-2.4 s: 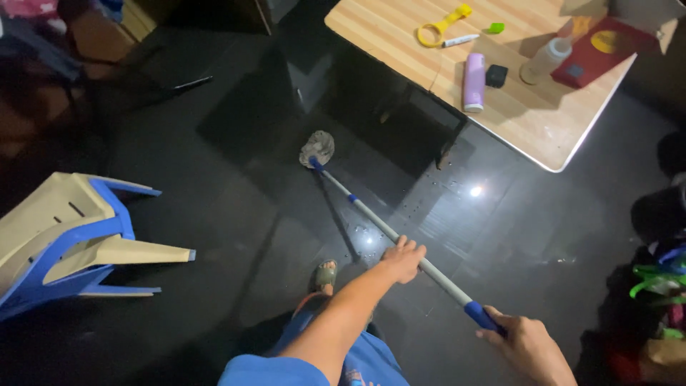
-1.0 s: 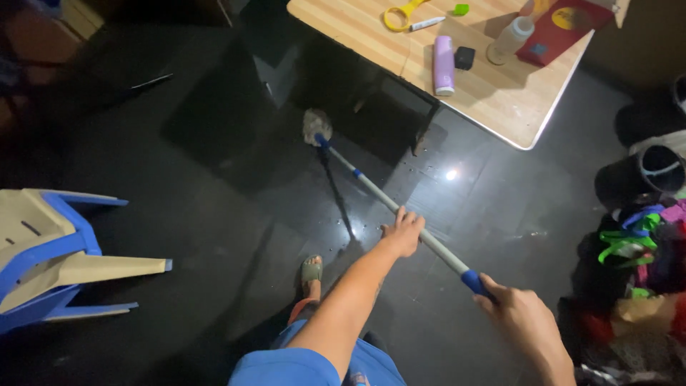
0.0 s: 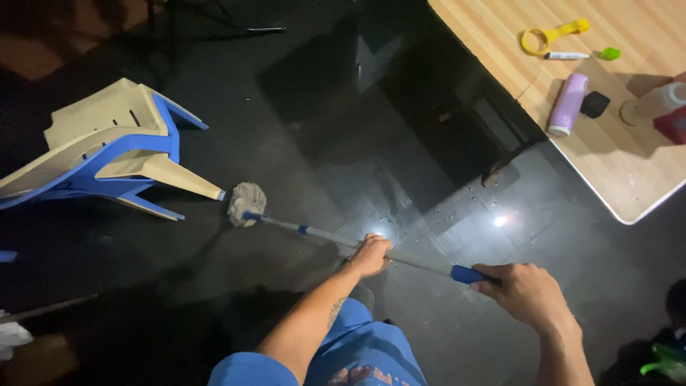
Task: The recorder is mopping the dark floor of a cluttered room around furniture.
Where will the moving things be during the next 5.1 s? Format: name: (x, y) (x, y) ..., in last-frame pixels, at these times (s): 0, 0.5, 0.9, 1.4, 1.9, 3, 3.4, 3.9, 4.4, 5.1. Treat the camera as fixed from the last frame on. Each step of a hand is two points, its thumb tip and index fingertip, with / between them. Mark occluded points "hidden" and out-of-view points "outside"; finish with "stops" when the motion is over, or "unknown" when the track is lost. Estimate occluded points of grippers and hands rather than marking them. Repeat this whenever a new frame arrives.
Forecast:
mop with gray and blue handle: (352, 243) (305, 190) (277, 206) (372, 149) (339, 215) (388, 223) (308, 284) (416, 274) (496, 251) (343, 311)
left hand: (391, 259)/(390, 248) (341, 209)/(343, 204) (317, 220)/(320, 213) (413, 179)/(409, 175) (386, 221)/(378, 223) (424, 239)/(423, 231) (352, 286)/(348, 276) (447, 296)/(454, 290) (507, 277)/(516, 268) (382, 318)/(383, 309)
right hand: (475, 290)/(475, 272) (395, 248)/(397, 232) (370, 244)/(372, 229) (462, 234)/(469, 218) (466, 266)/(464, 249) (515, 296)/(513, 271) (422, 328)/(418, 302) (563, 370)/(565, 350) (623, 378)/(631, 357) (475, 357)/(480, 340)

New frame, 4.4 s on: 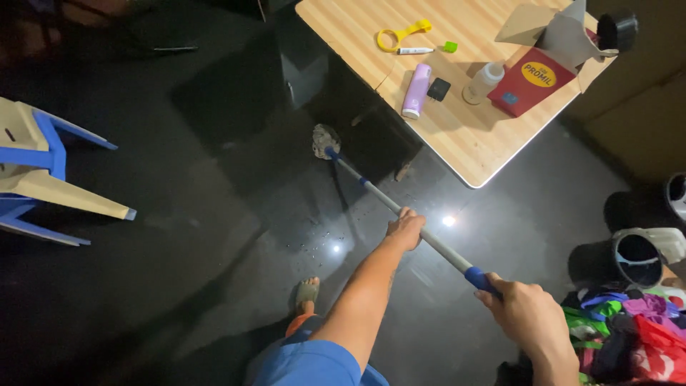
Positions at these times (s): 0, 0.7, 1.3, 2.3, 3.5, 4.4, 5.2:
mop with gray and blue handle: (394, 207) (258, 280) (348, 270) (317, 254) (460, 252) (281, 316) (466, 265)
left hand: (416, 234)/(423, 225) (305, 286)/(305, 277) (389, 289)/(392, 281) (365, 268)/(359, 258) (480, 280)/(485, 271) (327, 318)/(325, 308) (500, 298)/(502, 287)
right hand: (480, 293)/(491, 277) (368, 299)/(377, 286) (478, 329)/(490, 323) (434, 301)/(442, 290) (575, 358)/(588, 355) (388, 335)/(396, 320) (601, 382)/(619, 381)

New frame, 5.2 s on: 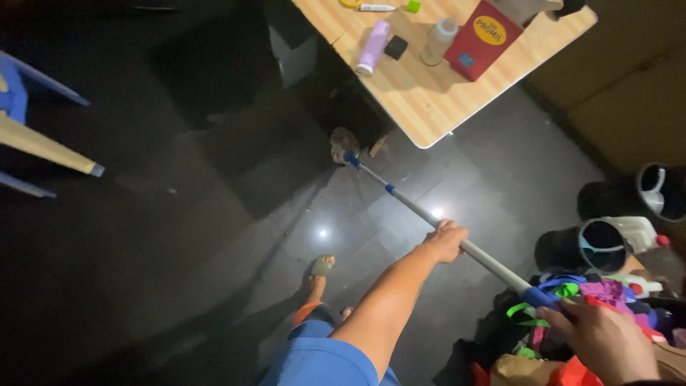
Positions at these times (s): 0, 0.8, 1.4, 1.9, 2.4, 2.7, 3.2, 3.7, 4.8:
mop with gray and blue handle: (429, 218) (263, 296) (374, 284) (435, 253) (303, 281) (226, 286) (379, 245) (366, 227) (213, 313)
left hand: (460, 252)/(462, 242) (319, 305)/(313, 294) (425, 318)/(423, 307) (467, 283)/(466, 273) (353, 297)/(347, 286) (277, 290)/(278, 280) (434, 272)/(431, 260) (411, 236)/(401, 228) (261, 305)/(250, 290)
right hand: (543, 315)/(560, 315) (384, 326)/(389, 311) (544, 371)/(533, 361) (555, 359)/(565, 354) (430, 321)/(435, 311) (320, 317)/(332, 306) unknown

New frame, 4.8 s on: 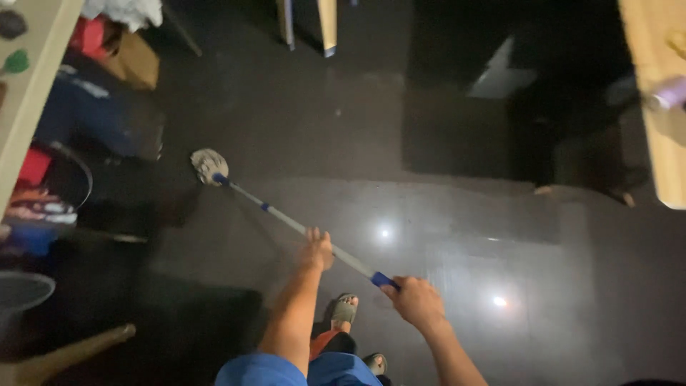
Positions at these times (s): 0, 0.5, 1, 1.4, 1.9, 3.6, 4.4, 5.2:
mop with gray and blue handle: (296, 226) (407, 260) (513, 281) (450, 257) (331, 233) (439, 225) (277, 220) (442, 282)
left hand: (326, 252)/(325, 232) (435, 302)/(437, 284) (550, 336)/(540, 312) (499, 300)/(486, 277) (373, 255)/(364, 239) (528, 264)/(519, 246) (320, 244)/(310, 230) (519, 352)/(518, 335)
right hand: (385, 287)/(391, 283) (518, 370)/(523, 373) outside (610, 375)/(619, 377) (435, 280)/(444, 276) (614, 291)/(616, 283) (357, 246)/(357, 239) unknown

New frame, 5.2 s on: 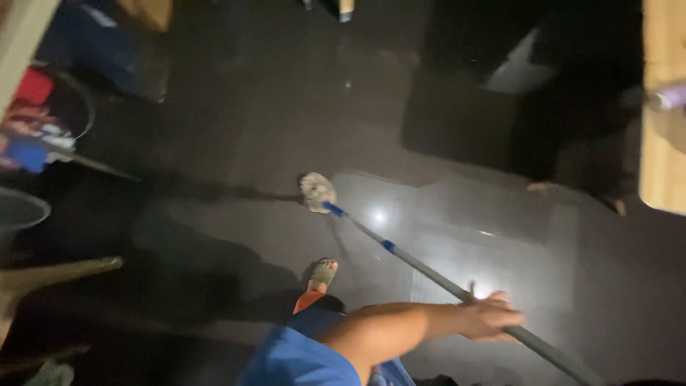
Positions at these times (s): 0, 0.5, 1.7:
mop with gray and blue handle: (439, 279) (436, 264) (476, 264)
left hand: (514, 346)/(512, 329) (491, 314)/(488, 300) (539, 318)/(535, 300)

